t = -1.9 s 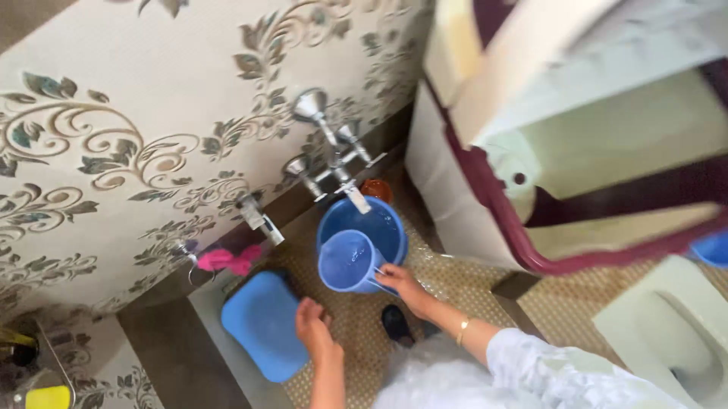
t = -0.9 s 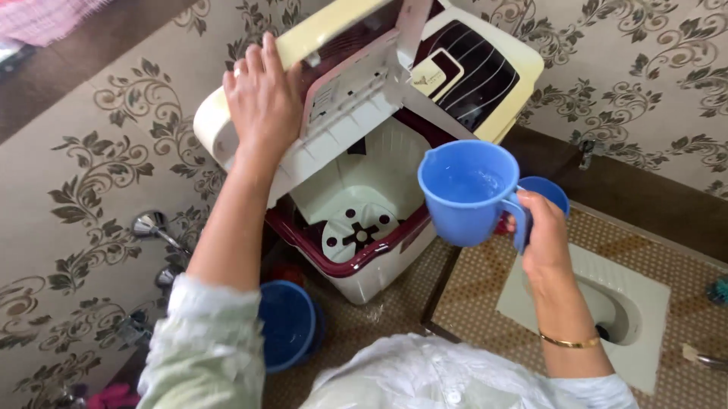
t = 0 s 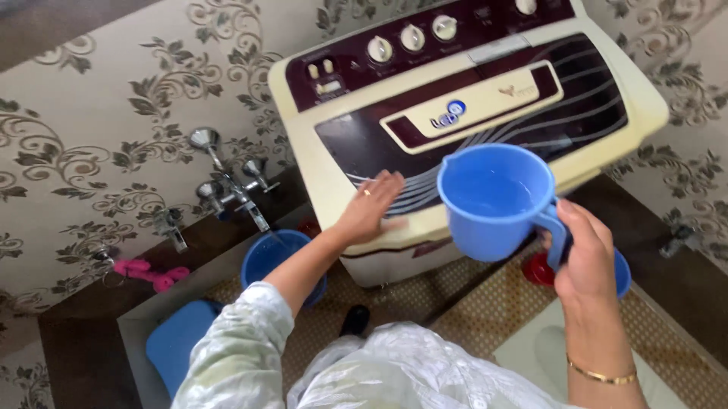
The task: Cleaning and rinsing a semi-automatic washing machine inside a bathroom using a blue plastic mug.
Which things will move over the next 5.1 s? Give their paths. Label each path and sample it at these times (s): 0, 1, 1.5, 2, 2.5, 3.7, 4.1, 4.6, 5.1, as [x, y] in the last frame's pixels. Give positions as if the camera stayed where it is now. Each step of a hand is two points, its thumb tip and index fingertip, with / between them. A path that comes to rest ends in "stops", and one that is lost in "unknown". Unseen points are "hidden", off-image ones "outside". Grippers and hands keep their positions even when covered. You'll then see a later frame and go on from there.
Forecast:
blue plastic mug with handle: [496, 200] [317, 65] [345, 80] [466, 76] [497, 44] [446, 87] [458, 81] [467, 50] [436, 75]
left hand: [403, 238]/[404, 188] [332, 49]/[324, 51] [342, 99]/[342, 68] [407, 91]/[406, 84] [506, 86]/[488, 67] [447, 115]/[431, 94] [466, 108]/[445, 98] [463, 80]/[445, 53] [437, 104]/[415, 86]
right hand: [565, 206]/[548, 206] [347, 33]/[341, 52] [382, 52]/[375, 75] [525, 53]/[507, 75] [517, 41]/[522, 34] outside outside outside/[518, 17] [443, 15]/[460, 14]

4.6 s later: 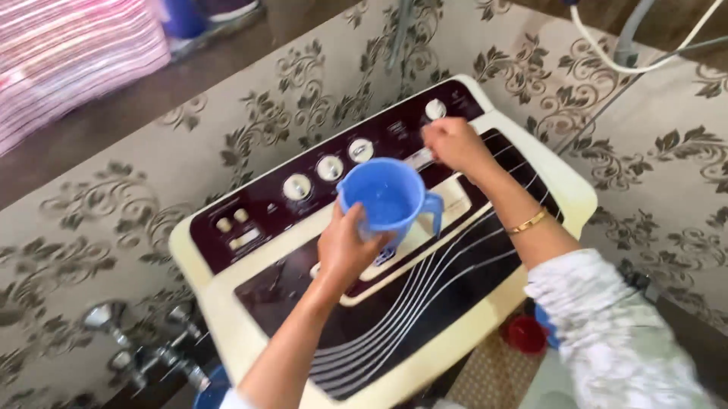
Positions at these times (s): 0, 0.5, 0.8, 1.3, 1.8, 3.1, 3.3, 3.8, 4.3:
blue plastic mug with handle: [384, 200] [355, 247] [338, 268] [333, 268] [337, 255] [272, 315] [273, 313] [266, 309] [265, 305]
left hand: [388, 235]/[363, 205] [363, 282]/[334, 259] [339, 319]/[311, 302] [341, 310]/[318, 300] [345, 298]/[316, 290] [279, 369]/[243, 357] [279, 362]/[241, 355] [277, 363]/[240, 353] [277, 353]/[241, 347]
right hand: [428, 127]/[431, 143] [348, 180]/[365, 182] [413, 177]/[415, 187] [366, 124]/[381, 101] [402, 145]/[436, 126] [356, 218]/[361, 196] [346, 199]/[349, 169] [364, 211]/[353, 182] [357, 160]/[353, 151]

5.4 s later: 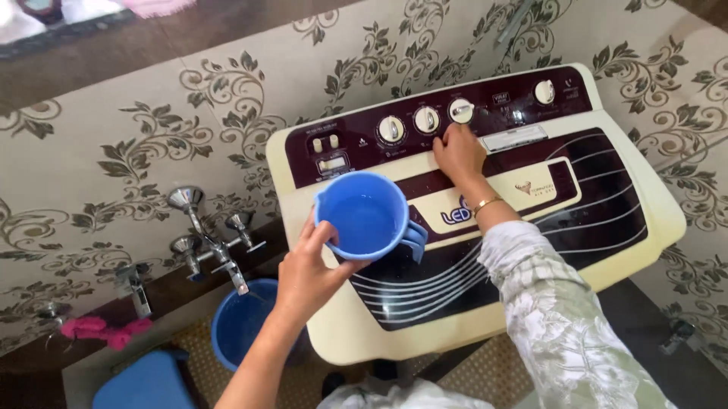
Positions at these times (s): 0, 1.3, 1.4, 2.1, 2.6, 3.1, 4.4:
blue plastic mug with handle: [363, 217] [355, 220] [358, 225] [313, 232] [306, 232] [271, 262] [200, 298]
left hand: [366, 262]/[330, 246] [366, 264]/[329, 244] [362, 267]/[327, 247] [310, 281]/[276, 261] [306, 277]/[273, 261] [282, 307]/[251, 289] [198, 343]/[164, 337]
right hand: [437, 141]/[447, 141] [360, 239]/[364, 236] [340, 225]/[352, 223] [332, 140]/[360, 109] [336, 196]/[355, 154] [277, 252]/[282, 256] [274, 272]/[275, 230]

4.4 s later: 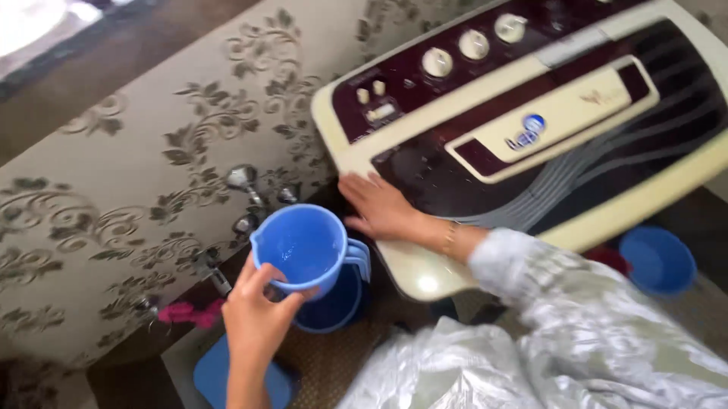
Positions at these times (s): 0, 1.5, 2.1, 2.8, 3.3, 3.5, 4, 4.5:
blue plastic mug with handle: [301, 250] [651, 79] [655, 94] [378, 255] [483, 317] [604, 352] [614, 400] [685, 343]
left hand: [310, 289]/[280, 288] [686, 78]/[634, 42] [664, 101]/[615, 75] [400, 260]/[353, 223] [477, 380]/[444, 324] [560, 391]/[535, 344] [457, 308]/[483, 297] [513, 302]/[562, 278]
right hand: [350, 224]/[343, 183] [575, 114]/[596, 77] [672, 95]/[703, 78] [388, 250]/[381, 239] [584, 327]/[529, 331] [718, 375]/[669, 373] [642, 388]/[642, 400] [721, 316]/[715, 347]

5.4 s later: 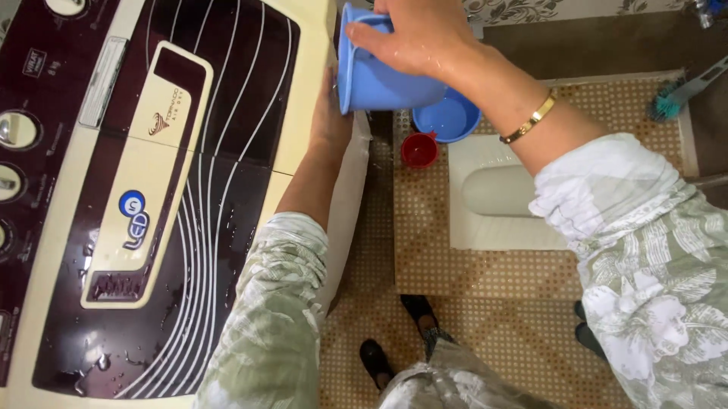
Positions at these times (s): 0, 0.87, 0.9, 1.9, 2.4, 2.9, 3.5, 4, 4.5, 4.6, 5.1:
blue plastic mug with handle: [387, 66] outside outside outside outside outside outside [249, 384] [244, 388] [237, 388] outside
left hand: [350, 110]/[349, 77] [271, 341]/[236, 314] [263, 354]/[226, 329] [101, 342]/[115, 343] outside outside outside outside [167, 343]/[157, 339] [160, 354]/[142, 349] outside
right hand: [351, 36]/[386, 32] outside/[276, 375] outside/[265, 394] outside outside outside outside outside/[251, 396] [250, 392]/[255, 382] [246, 390]/[253, 387] outside

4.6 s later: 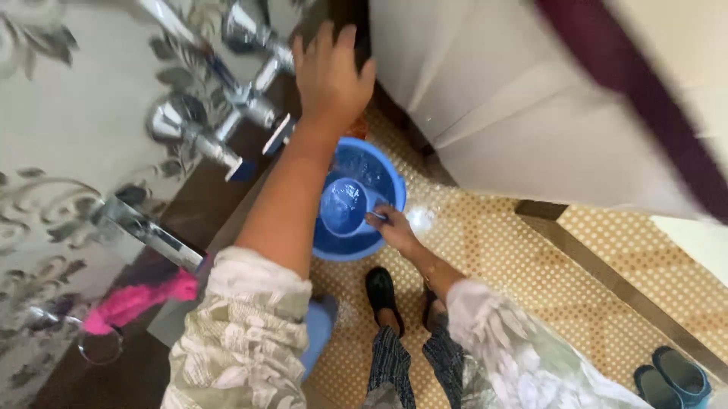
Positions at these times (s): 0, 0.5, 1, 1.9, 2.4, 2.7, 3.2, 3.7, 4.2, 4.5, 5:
blue plastic mug with handle: [350, 207] [476, 321] hidden hidden hidden hidden hidden hidden hidden hidden hidden
chrome tap handle: [328, 79] [328, 79] [328, 79] [312, 69] [309, 69] [315, 73] stops
left hand: [369, 65]/[347, 31] [332, 199]/[348, 187] unknown
right hand: [365, 218]/[369, 220] [568, 352]/[551, 355] unknown

